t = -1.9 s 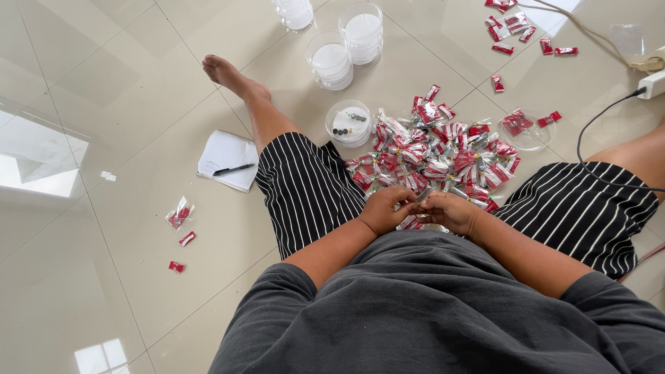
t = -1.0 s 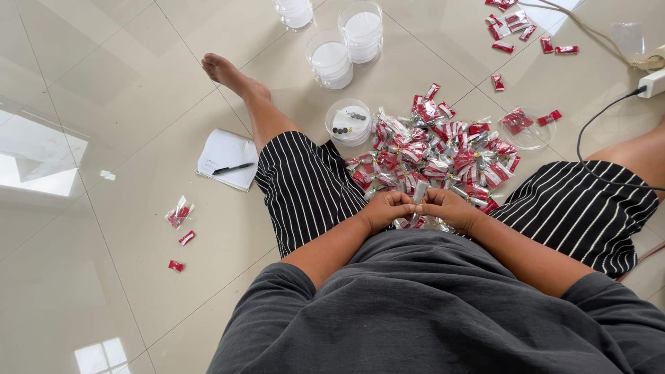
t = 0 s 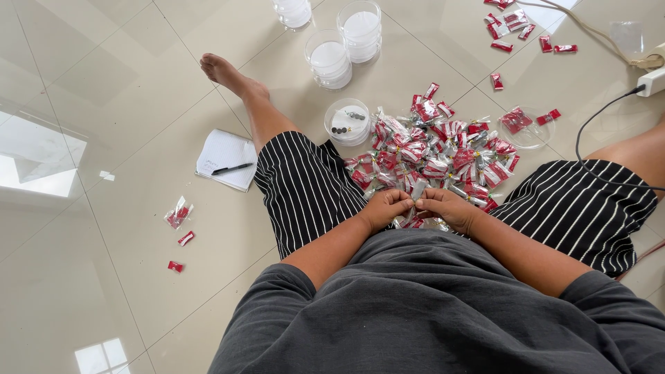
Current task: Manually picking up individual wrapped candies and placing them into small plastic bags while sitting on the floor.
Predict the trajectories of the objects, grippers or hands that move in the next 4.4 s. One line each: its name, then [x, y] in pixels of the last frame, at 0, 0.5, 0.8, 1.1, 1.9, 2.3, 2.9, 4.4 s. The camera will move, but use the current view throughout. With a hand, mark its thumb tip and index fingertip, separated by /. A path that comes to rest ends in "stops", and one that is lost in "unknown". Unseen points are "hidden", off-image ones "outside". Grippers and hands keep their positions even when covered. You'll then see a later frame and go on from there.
small clear bag with dark contents and gold tie: [416, 196] [417, 196] [417, 195] [417, 193] [417, 194] [414, 194] [400, 194] [408, 182]
left hand: [411, 201]/[411, 201] [414, 202]/[413, 201] [412, 204]/[412, 203] [411, 203]/[412, 202] [412, 203]/[412, 202] [410, 199]/[408, 198] [395, 177]/[395, 178] [373, 118]/[362, 95]
right hand: [415, 202]/[420, 206] [418, 205]/[421, 204] [418, 202]/[419, 201] [418, 201]/[422, 202] [419, 201]/[421, 202] [417, 202]/[418, 200] [424, 195]/[420, 187] [446, 135]/[441, 127]

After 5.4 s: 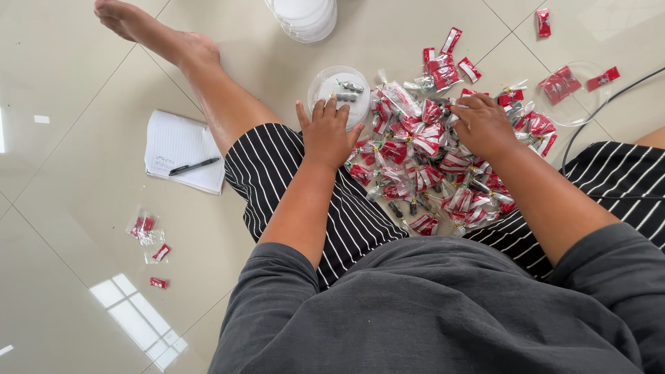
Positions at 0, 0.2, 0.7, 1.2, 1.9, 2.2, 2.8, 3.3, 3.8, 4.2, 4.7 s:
small clear bag with dark contents and green tie: hidden hidden [427, 190] [413, 205] [404, 198] [405, 201] [409, 205] [408, 202] stops
left hand: [360, 125]/[345, 107] [359, 123]/[349, 106] [409, 203]/[423, 178] [413, 213]/[411, 202] [405, 203]/[406, 209] [405, 205]/[401, 202] [409, 213]/[402, 203] [406, 210]/[409, 204] [404, 205]/[405, 197] [407, 211]/[404, 202] [406, 213]/[405, 205]
right hand: [458, 121]/[452, 109] [473, 128]/[460, 119] [459, 203]/[440, 195] [426, 214]/[416, 191] [409, 204]/[407, 201] [410, 206]/[408, 204] [412, 210]/[411, 209] [413, 204]/[412, 204] stops

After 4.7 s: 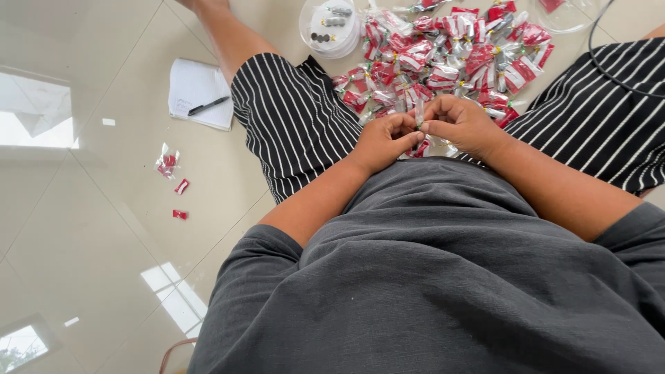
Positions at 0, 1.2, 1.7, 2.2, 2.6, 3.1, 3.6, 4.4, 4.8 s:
small clear bag with dark contents and green tie: [419, 119] [413, 124] [413, 120] [416, 122] [414, 120] [420, 126] [416, 126] [416, 127] [414, 133]

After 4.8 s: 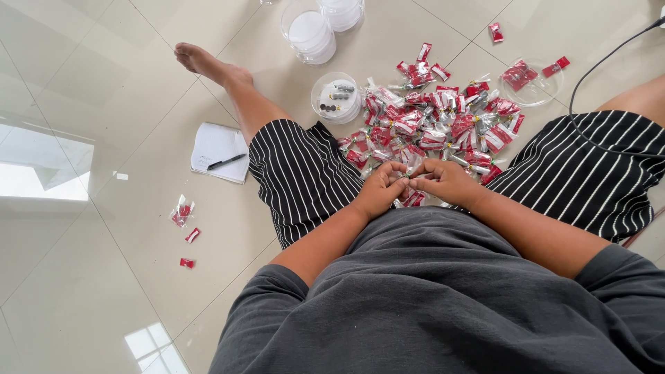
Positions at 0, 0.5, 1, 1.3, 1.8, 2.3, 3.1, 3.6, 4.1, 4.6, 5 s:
left hand: [405, 181]/[406, 170] [413, 192]/[408, 179] [409, 182]/[412, 178] [404, 178]/[408, 174] [400, 180]/[400, 155] [406, 183]/[407, 153] [407, 187]/[404, 181] [406, 190]/[405, 182] [407, 190]/[405, 181] stops
right hand: [415, 186]/[416, 179] [418, 185]/[416, 189] [420, 185]/[423, 188] [421, 182]/[422, 183] [414, 197]/[401, 161] [414, 186]/[411, 179] [410, 187]/[413, 180] [413, 180]/[420, 185] [415, 179]/[420, 184] [420, 177]/[424, 183] [423, 179]/[426, 183]

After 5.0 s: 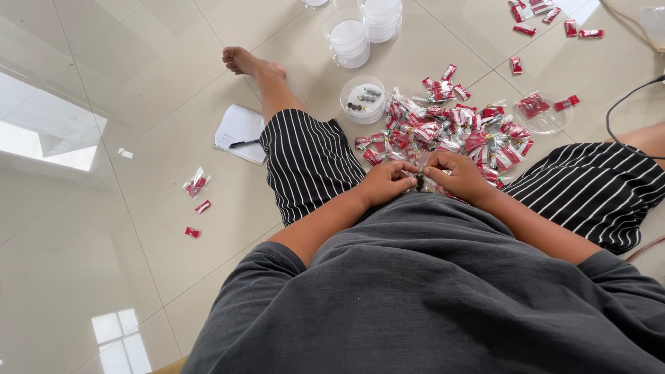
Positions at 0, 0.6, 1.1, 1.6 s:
small clear bag with dark contents and green tie: [420, 175] [432, 165] [441, 161] [436, 139]
left hand: [412, 183]/[416, 173] [430, 172]/[428, 167] [433, 163]/[437, 155] [434, 145]/[431, 145]
right hand: [429, 172]/[431, 176] [436, 164]/[442, 166] [448, 161]/[449, 166] [454, 148]/[452, 130]

